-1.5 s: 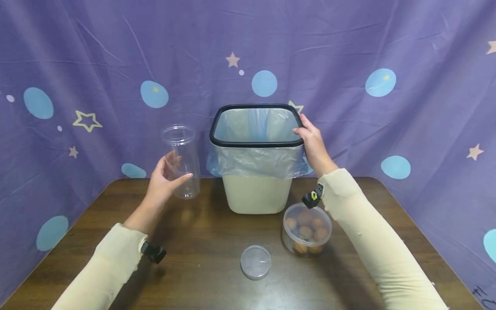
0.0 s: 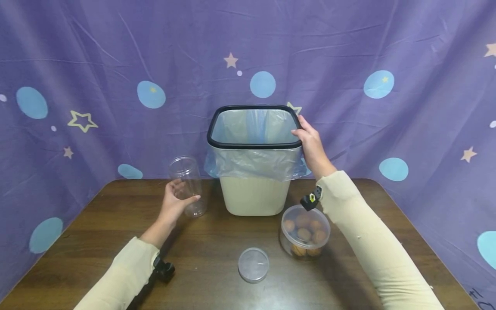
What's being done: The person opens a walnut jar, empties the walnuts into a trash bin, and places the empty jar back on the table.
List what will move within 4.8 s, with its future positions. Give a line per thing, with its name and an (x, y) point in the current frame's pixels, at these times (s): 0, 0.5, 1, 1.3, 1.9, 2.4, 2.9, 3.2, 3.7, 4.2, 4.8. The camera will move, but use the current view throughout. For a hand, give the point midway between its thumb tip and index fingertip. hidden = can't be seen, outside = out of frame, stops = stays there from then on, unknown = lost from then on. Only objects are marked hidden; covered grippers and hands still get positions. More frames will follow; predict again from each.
left hand: (183, 188) (183, 188) (171, 180) (167, 173) (168, 168) (182, 176) (201, 191) (219, 204) (244, 211) (260, 208) (272, 210)

